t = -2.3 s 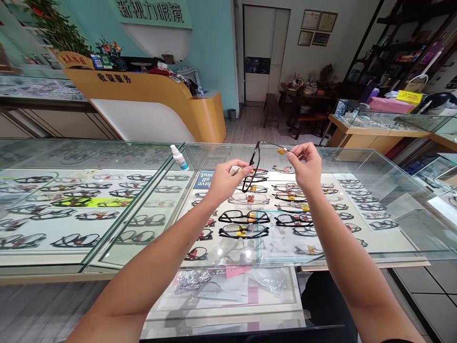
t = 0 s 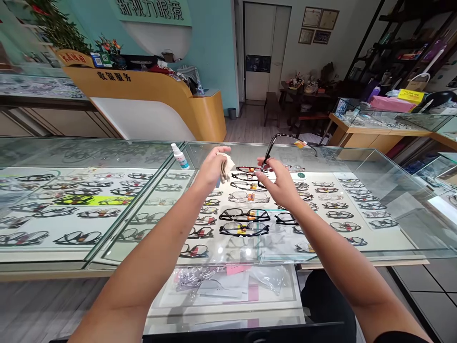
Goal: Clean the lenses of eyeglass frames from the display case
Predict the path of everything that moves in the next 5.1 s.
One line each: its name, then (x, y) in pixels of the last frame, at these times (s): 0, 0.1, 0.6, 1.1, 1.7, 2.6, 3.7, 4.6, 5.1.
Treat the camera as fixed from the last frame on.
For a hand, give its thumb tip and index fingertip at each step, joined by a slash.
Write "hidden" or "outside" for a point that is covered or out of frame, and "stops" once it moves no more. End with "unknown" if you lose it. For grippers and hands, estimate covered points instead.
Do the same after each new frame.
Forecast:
black eyeglasses with yellow tag: (270, 154) (270, 154) (270, 155) (269, 156) (269, 156) (270, 155) (253, 172) (269, 159) (268, 159)
cream cleaning cloth: (226, 167) (221, 170) (211, 176) (206, 183) (199, 189) stops
small white spray bottle: (180, 156) (180, 156) (180, 156) (180, 156) (180, 156) (178, 150) (235, 170) (230, 162) (175, 156)
left hand: (230, 160)/(231, 152) (226, 165)/(225, 155) (217, 162)/(212, 162) (219, 174)/(215, 169) (209, 169)/(208, 171) (190, 155)/(186, 153) (243, 159)/(241, 174) (234, 151)/(236, 167) (190, 163)/(183, 157)
right hand: (256, 173)/(254, 162) (256, 172)/(255, 162) (258, 171)/(256, 164) (258, 172)/(256, 164) (258, 171)/(256, 165) (260, 169)/(256, 163) (250, 180)/(240, 183) (264, 162)/(253, 164) (264, 163)/(254, 164)

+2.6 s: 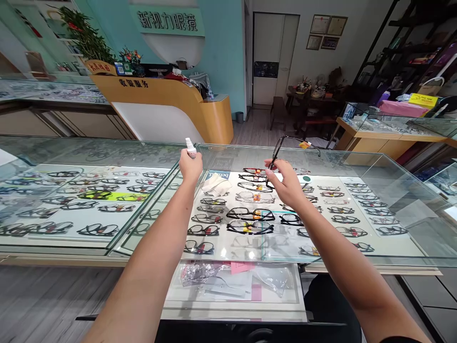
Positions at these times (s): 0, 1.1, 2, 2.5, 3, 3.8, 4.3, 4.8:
black eyeglasses with yellow tag: (276, 157) (260, 172) (275, 161) stops
cream cleaning cloth: (216, 185) (216, 185) (216, 185) (216, 185) (216, 185) (216, 185) (222, 179) (234, 165)
small white spray bottle: (191, 151) (246, 168) (242, 161) (191, 156) stops
left hand: (200, 156)/(197, 154) (251, 160)/(248, 175) (242, 152)/(244, 168) (200, 163)/(194, 158) (195, 158)/(176, 146) (219, 177)/(212, 172) unknown
right hand: (266, 170)/(262, 164) (257, 179)/(247, 183) (271, 163)/(260, 165) stops

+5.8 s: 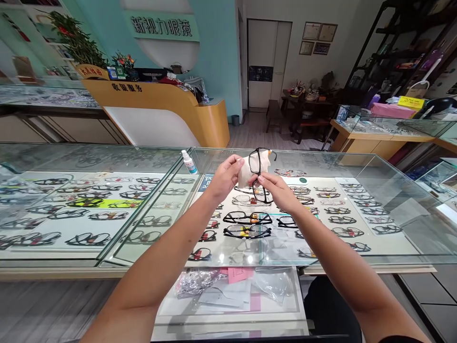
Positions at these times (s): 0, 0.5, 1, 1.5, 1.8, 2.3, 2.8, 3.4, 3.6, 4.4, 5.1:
black eyeglasses with yellow tag: (258, 175) (256, 177) (256, 178) (257, 177) (258, 177) (256, 180) (261, 177) (257, 181) (259, 179) (269, 165) (265, 169)
cream cleaning cloth: (251, 169) (255, 167) (252, 171) (252, 171) (252, 171) (250, 175) (254, 172) (251, 175) (252, 172) (265, 185) (263, 190)
left hand: (246, 159)/(242, 166) (252, 163)/(239, 162) (259, 170)/(250, 169) (258, 171)/(252, 171) (260, 174)/(252, 171) (260, 169)/(250, 171) (252, 168)/(251, 170) (252, 161)/(245, 174) (247, 158)/(250, 171) (262, 173)/(274, 180) (267, 180)/(262, 192)
right hand: (257, 176)/(248, 185) (254, 179)/(247, 192) (257, 179)/(250, 193) (257, 179)/(250, 193) (257, 178)/(252, 194) (255, 183)/(252, 198) (261, 176)/(254, 195) (256, 180)/(250, 200) (258, 176)/(252, 196) (273, 163)/(258, 173) (267, 167)/(252, 175)

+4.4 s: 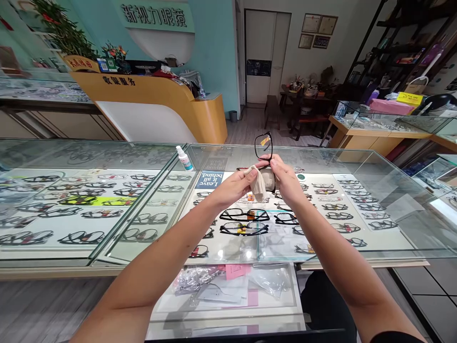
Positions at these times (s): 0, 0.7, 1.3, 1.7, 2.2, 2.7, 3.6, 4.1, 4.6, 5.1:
black eyeglasses with yellow tag: (266, 161) (262, 165) (262, 164) (262, 165) (263, 165) (261, 165) (260, 165) (277, 152) stops
cream cleaning cloth: (261, 182) (259, 187) (259, 187) (259, 187) (261, 186) (258, 186) (256, 186) (235, 163) (218, 179) hidden
left hand: (259, 170)/(271, 176) (264, 176)/(259, 189) (270, 189)/(264, 184) (273, 182)/(262, 182) (263, 173)/(259, 185) (268, 176)/(262, 174) (265, 171)/(259, 175) (232, 148)/(237, 154) (226, 188)/(222, 181) (203, 169)/(196, 168)
right hand: (270, 159)/(255, 169) (264, 163)/(249, 171) (265, 162)/(251, 169) (264, 164)/(245, 169) (265, 163)/(248, 170) (263, 164)/(244, 174) (260, 166)/(244, 167) (277, 153)/(264, 152) stops

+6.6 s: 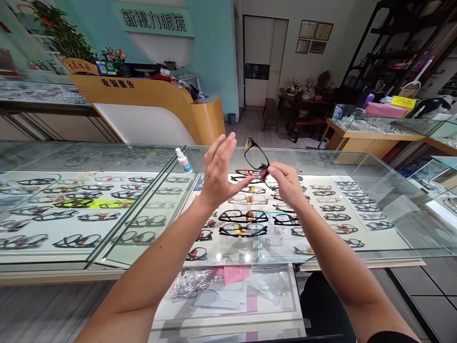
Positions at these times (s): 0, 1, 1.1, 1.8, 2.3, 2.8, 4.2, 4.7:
black eyeglasses with yellow tag: (261, 164) (249, 121) (254, 82) (262, 83) (262, 85) (266, 87) (266, 89) (263, 91)
left hand: (258, 178)/(240, 141) (245, 145)/(205, 94) (256, 122)/(198, 54) (255, 114)/(210, 42) (256, 114)/(204, 47) (258, 111)/(213, 52) (253, 110)/(219, 74) (258, 111)/(219, 66)
right hand: (266, 164)/(261, 181) (273, 154)/(288, 118) (285, 124)/(301, 84) (288, 109)/(304, 75) (286, 113)/(305, 67) (289, 111)/(303, 68) (285, 108)/(293, 85) (280, 107)/(298, 63)

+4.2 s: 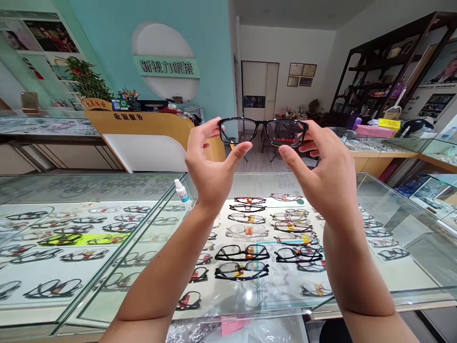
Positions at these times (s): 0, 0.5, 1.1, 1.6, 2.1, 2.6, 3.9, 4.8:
black eyeglasses with yellow tag: (263, 131) (260, 133) (255, 137) (256, 137) (254, 141) (256, 142) (269, 152) (285, 180)
left hand: (251, 149)/(221, 120) (256, 149)/(220, 113) (253, 153)/(205, 118) (254, 149)/(213, 121) (251, 155)/(207, 121) (257, 154)/(214, 120) (262, 153)/(253, 153) (282, 181)/(280, 182)
right hand: (281, 149)/(288, 127) (277, 148)/(289, 111) (300, 129)/(285, 126) (298, 130)/(289, 133) (302, 132)/(290, 131) (302, 132)/(286, 131) (272, 152)/(274, 155) (319, 182)/(319, 183)

